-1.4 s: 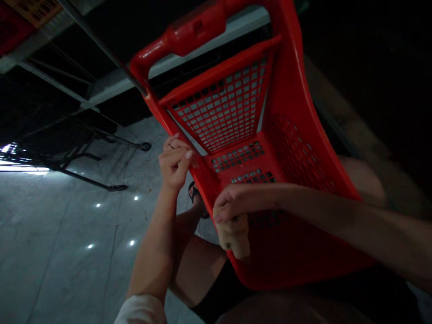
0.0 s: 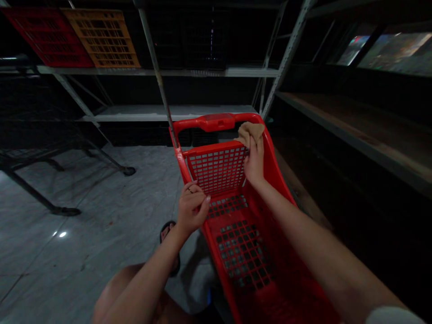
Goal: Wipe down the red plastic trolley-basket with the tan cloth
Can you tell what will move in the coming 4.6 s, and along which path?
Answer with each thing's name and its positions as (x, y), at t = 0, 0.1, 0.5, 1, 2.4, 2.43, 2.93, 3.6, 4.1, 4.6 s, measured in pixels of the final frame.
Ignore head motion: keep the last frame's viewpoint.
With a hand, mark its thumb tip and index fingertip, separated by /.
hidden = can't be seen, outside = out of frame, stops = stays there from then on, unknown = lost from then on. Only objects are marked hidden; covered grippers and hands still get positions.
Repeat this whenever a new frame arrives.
red plastic trolley-basket: (238, 216) (235, 217) (234, 200) (231, 198) (232, 198) (233, 198) (231, 195) (237, 194) (234, 193) (229, 202)
tan cloth: (250, 133) (249, 139) (196, 166) (213, 188) (228, 182) (228, 181) (230, 167) (203, 194) (199, 154) (202, 169)
left hand: (208, 196)/(202, 211) (209, 197)/(203, 213) (204, 194)/(200, 211) stops
right hand: (249, 154)/(249, 134) (240, 160)/(246, 140) (193, 179)/(184, 171) (209, 198)/(199, 197) (232, 182)/(231, 176) (233, 180)/(232, 173) (229, 170)/(229, 163) (197, 186)/(196, 186) (191, 153)/(194, 152) unknown

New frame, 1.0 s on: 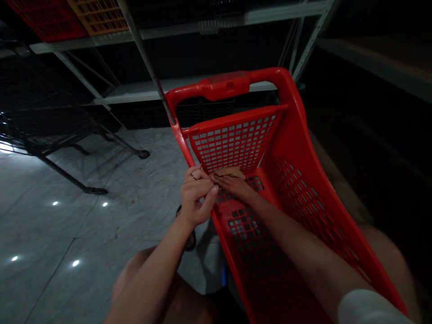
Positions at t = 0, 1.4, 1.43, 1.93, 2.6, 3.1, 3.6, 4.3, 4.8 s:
red plastic trolley-basket: (255, 193) (257, 193) (258, 193) (255, 189) (263, 188) (260, 187) (252, 197) (252, 193) (266, 197)
tan cloth: (228, 174) (246, 166) (246, 166) (249, 149) (216, 181) (211, 135) (215, 154) (222, 185) (250, 209)
left hand: (215, 186)/(210, 204) (212, 190)/(212, 209) (213, 190)/(212, 209) (212, 189)/(212, 209) (215, 188)/(212, 209) (215, 188)/(210, 203) (216, 186)/(210, 201) (217, 186)/(217, 174) (243, 212)/(248, 202)
right hand: (224, 185)/(213, 184) (251, 167)/(249, 160) (251, 165)/(251, 156) (247, 153)/(248, 145) (210, 171)/(209, 171) (201, 134)/(205, 132) unknown

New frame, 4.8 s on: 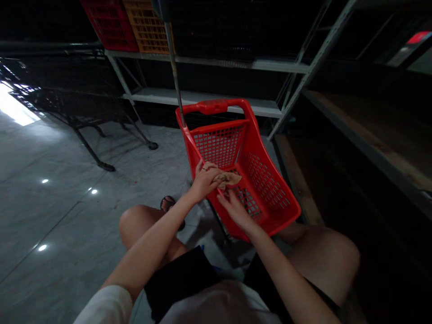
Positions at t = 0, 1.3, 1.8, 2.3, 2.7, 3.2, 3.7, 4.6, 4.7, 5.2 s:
red plastic trolley-basket: (236, 171) (234, 169) (234, 169) (238, 168) (235, 165) (232, 162) (231, 160) stops
tan cloth: (226, 178) (194, 138) (225, 186) (207, 151) (232, 210) (225, 191) (220, 185) (206, 166) (223, 188) (218, 188)
left hand: (222, 179)/(226, 174) (196, 147)/(191, 133) (222, 199)/(218, 184) (208, 166)/(208, 156) (238, 225)/(235, 207) (225, 191)/(219, 176) (219, 180)/(216, 169) (209, 172)/(203, 158) (225, 200)/(219, 183) unknown
right hand: (218, 194)/(221, 181) (226, 199)/(221, 188) (230, 197)/(222, 191) (227, 194)/(222, 187) unknown

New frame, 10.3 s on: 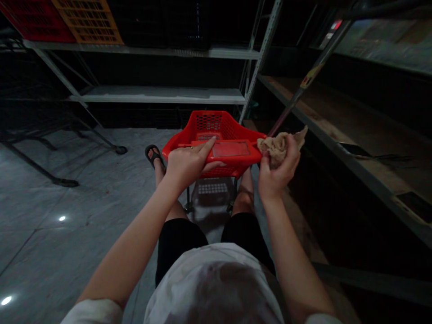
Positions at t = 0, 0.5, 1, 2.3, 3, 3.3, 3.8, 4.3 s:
red plastic trolley-basket: (213, 148) (219, 139) (217, 138) (220, 136) (226, 137) (224, 141) (222, 143) (218, 146)
tan cloth: (280, 147) (286, 146) (268, 141) (233, 140) (220, 150) (253, 145) (243, 163) (254, 165)
left hand: (220, 164)/(212, 137) (216, 146)/(216, 130) (211, 141)/(210, 132) (209, 138)/(209, 132) (202, 138)/(208, 149) (187, 131)/(197, 150) (199, 155)/(211, 170) (204, 154)/(210, 155)
right hand: (266, 155)/(286, 134) (270, 148)/(282, 139) (264, 143)/(275, 135) (227, 156)/(216, 150) (222, 164)/(210, 153) (250, 155)/(245, 142) (237, 176)/(228, 167) (244, 178)/(237, 165)

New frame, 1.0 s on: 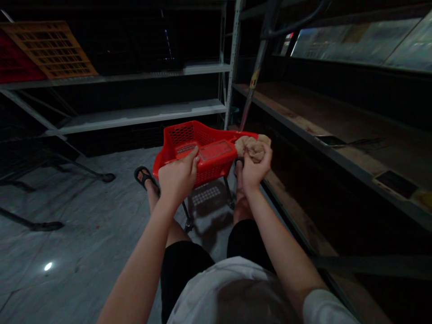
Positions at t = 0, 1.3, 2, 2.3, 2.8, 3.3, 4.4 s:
red plastic trolley-basket: (201, 153) (203, 151) (209, 151) (208, 155) (206, 159) (204, 161) (202, 163)
tan cloth: (252, 148) (216, 153) (206, 165) (237, 154) (230, 175) (242, 175) (255, 147)
left hand: (196, 158)/(194, 148) (193, 155)/(192, 148) (185, 158)/(194, 166) (169, 153)/(183, 169) (184, 177)/(200, 187) (191, 171)/(198, 170) (185, 185)/(191, 167)
right hand: (248, 149)/(257, 141) (215, 170)/(202, 166) (210, 179)/(197, 170) (237, 164)/(230, 153) (227, 190)/(215, 182) (234, 189)/(225, 177) (244, 162)/(235, 147)

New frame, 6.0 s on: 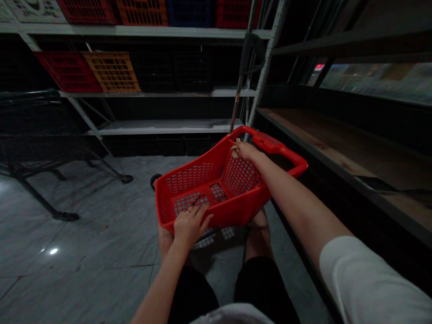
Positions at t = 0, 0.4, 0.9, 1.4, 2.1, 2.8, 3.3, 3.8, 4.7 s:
tan cloth: (236, 150) (265, 168) (233, 197) (239, 192) (240, 194) (264, 184) (258, 193) (240, 200) (203, 217)
left hand: (208, 213)/(207, 205) (205, 206)/(206, 200) (207, 212)/(206, 206) (210, 206)/(208, 201) (211, 202)/(211, 198) (212, 206)/(213, 201) (214, 207)/(213, 201) (216, 205)/(217, 197) (191, 216)/(183, 221)
right hand: (236, 150)/(232, 147) (276, 176)/(268, 166) (237, 205)/(227, 197) (244, 197)/(237, 190) (244, 202)/(235, 190) (266, 188)/(259, 182) (261, 198)/(260, 189) unknown

